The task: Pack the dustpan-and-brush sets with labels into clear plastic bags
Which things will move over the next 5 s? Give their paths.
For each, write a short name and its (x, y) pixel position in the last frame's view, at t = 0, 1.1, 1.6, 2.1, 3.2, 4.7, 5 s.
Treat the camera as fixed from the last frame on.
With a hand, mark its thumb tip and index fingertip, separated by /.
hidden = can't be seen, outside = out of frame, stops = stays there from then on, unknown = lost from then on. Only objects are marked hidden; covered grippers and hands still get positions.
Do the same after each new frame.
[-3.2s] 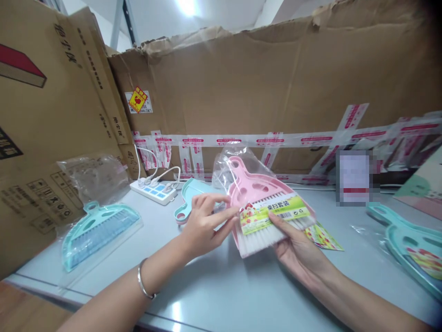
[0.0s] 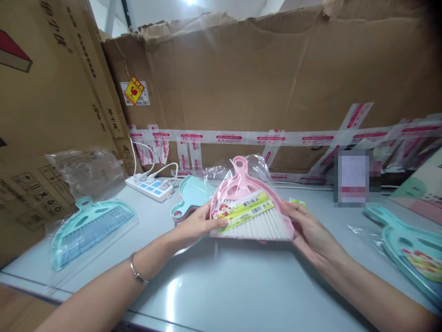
pink dustpan-and-brush set: (247, 203) (260, 221) (243, 201) (243, 197) (250, 192) (244, 189) (242, 190)
yellow-green paper label: (243, 210) (243, 213) (227, 188) (226, 191) (238, 181) (247, 195) (247, 197)
clear plastic bag: (242, 179) (248, 190) (245, 185) (247, 192) (255, 194) (250, 202) (250, 205)
left hand: (230, 221)/(232, 202) (233, 225)/(235, 207) (225, 202)/(223, 201) (230, 214)/(226, 210) (237, 226)/(237, 203) (229, 233)/(231, 203) (221, 215)/(221, 203)
right hand: (278, 202)/(283, 205) (277, 195)/(275, 189) (263, 221)/(259, 207) (266, 213)/(261, 204) (269, 212)/(273, 207) (268, 207)/(266, 209) (274, 218)/(276, 186)

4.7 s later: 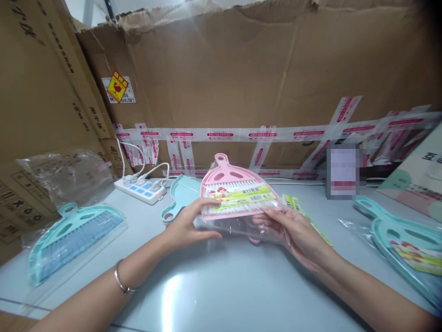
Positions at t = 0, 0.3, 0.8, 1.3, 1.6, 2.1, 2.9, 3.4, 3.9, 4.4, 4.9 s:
pink dustpan-and-brush set: (235, 189) (233, 190) (235, 190) (235, 186) (236, 190) (236, 192) (239, 182) (245, 189) (246, 197) (241, 197) (237, 198)
yellow-green paper label: (238, 196) (238, 197) (242, 196) (240, 195) (242, 196) (243, 198) (243, 192) (251, 210) (248, 213) (245, 208) (237, 208)
clear plastic bag: (242, 203) (241, 205) (242, 200) (245, 201) (242, 200) (241, 203) (242, 198) (247, 207) (248, 215) (245, 218) (237, 210)
left hand: (220, 236)/(222, 204) (212, 218)/(212, 205) (218, 224)/(221, 198) (207, 210)/(218, 202) (208, 214)/(220, 205) (221, 228)/(222, 193) (212, 207)/(205, 192) (204, 213)/(206, 186) (210, 243)/(225, 219) (207, 229)/(213, 197) (209, 207)/(201, 215)
right hand: (259, 207)/(259, 208) (266, 219)/(268, 184) (261, 218)/(259, 205) (280, 213)/(284, 175) (254, 248)/(256, 201) (270, 202)/(266, 205) (265, 206)/(278, 183) (264, 205)/(255, 199) (261, 208)/(257, 207) (260, 208)/(252, 205) (273, 214)/(255, 192)

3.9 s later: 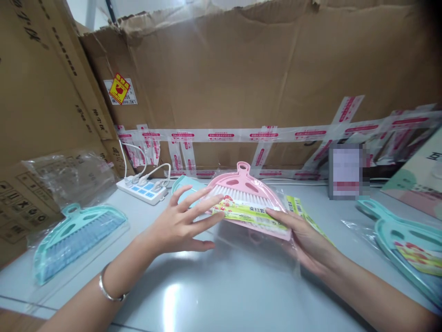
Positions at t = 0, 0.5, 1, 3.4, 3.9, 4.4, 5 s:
pink dustpan-and-brush set: (247, 197) (242, 198) (240, 201) (436, 243) stops
yellow-green paper label: (249, 213) (246, 208) (239, 210) outside stops
clear plastic bag: (249, 216) (246, 219) (240, 213) (437, 253) stops
teal dustpan: (185, 186) (185, 186) (185, 186) (190, 195) (181, 180) (225, 195) (222, 198)
teal brush with blue bristles: hidden hidden hidden (246, 201) (246, 201) (251, 200) (256, 199)
left hand: (211, 243)/(226, 219) (208, 229)/(214, 197) (210, 207)/(202, 215) (173, 211)/(162, 218) (151, 182)/(154, 184) (232, 117)/(233, 116) (208, 190)/(209, 186)
right hand: (262, 208)/(258, 207) (261, 209)/(253, 205) (274, 214)/(255, 192) (347, 190)/(346, 179) (294, 201)/(286, 193) (248, 188)/(240, 178) (256, 201)/(243, 194)

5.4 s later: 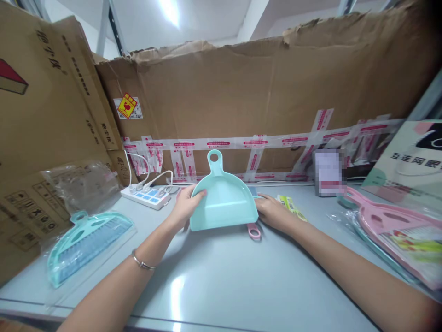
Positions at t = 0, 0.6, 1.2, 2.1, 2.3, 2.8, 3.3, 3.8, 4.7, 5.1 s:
teal dustpan: (222, 198) (231, 213) (234, 218) (237, 241) (236, 239) (235, 236) (235, 237) (235, 235) (232, 236) (228, 229)
teal brush with blue bristles: (256, 198) (297, 175) (236, 231) (239, 258) (238, 255) (236, 252) (237, 252) (237, 250) (234, 250) (228, 239)
yellow-green paper label: (291, 207) (291, 207) (291, 207) (291, 207) (291, 207) (291, 207) (291, 207) (285, 211) (310, 211) (253, 238)
left hand: (209, 191)/(209, 188) (217, 203)/(218, 197) (224, 206)/(226, 196) (230, 234)/(230, 214) (229, 232)/(229, 214) (227, 231)/(227, 214) (227, 229)/(224, 210) (226, 227)/(224, 209) (223, 224)/(223, 212) (222, 224)/(221, 219)
right hand: (259, 211)/(243, 210) (333, 164)/(315, 162) (245, 207)/(244, 204) (250, 228)/(245, 217) (250, 227)/(244, 219) (264, 216)/(253, 203) unknown

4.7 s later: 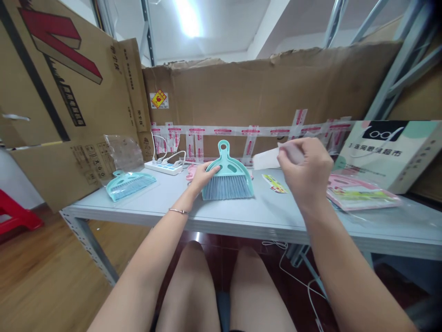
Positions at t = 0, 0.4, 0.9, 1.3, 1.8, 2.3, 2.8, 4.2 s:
teal dustpan: (227, 177) (224, 173) (223, 173) (223, 172) (224, 170) (226, 177) (237, 179) (243, 185)
teal brush with blue bristles: (227, 181) (224, 175) (223, 175) (223, 174) (223, 173) (225, 180) (237, 183) (244, 188)
yellow-green paper label: (273, 158) (241, 188) (229, 182) (227, 180) (225, 175) (228, 180) (240, 182) (248, 188)
clear plastic bag: (124, 153) (124, 153) (124, 153) (124, 153) (124, 153) (126, 152) (158, 139) (205, 135)
left hand: (221, 167)/(222, 165) (221, 168)/(220, 169) (219, 168)/(218, 169) (219, 176)/(218, 167) (210, 166)/(205, 157) (130, 156)/(127, 147) (150, 137)/(150, 130) (191, 149)/(182, 137)
right hand: (277, 153)/(279, 152) (218, 183)/(215, 180) (212, 203)/(207, 184) (217, 191)/(215, 187) (224, 171)/(226, 169) (227, 176)/(232, 173) (239, 180)/(242, 174) (245, 184)/(245, 179)

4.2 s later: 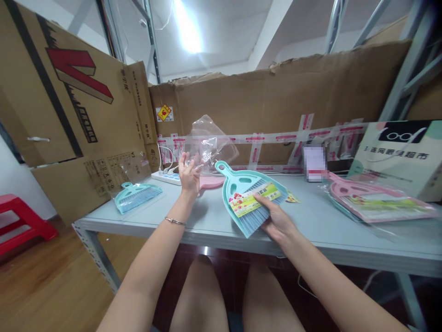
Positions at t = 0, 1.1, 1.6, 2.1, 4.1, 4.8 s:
teal dustpan: (250, 196) (246, 185) (244, 182) (234, 188) (232, 186) (234, 179)
teal brush with blue bristles: (251, 198) (246, 188) (244, 185) (235, 191) (232, 189) (234, 182)
yellow-green paper label: (255, 199) (248, 190) (245, 188) (235, 192) (232, 180) (236, 180)
clear plastic bag: (209, 146) (230, 166) (238, 161) (232, 164) (232, 182) (234, 184)
left hand: (195, 160)/(186, 149) (229, 183)/(223, 170) (233, 193)/(230, 179) (225, 195)/(223, 185) unknown
right hand: (252, 195)/(252, 189) (245, 187)/(250, 182) (244, 185)/(249, 183) unknown

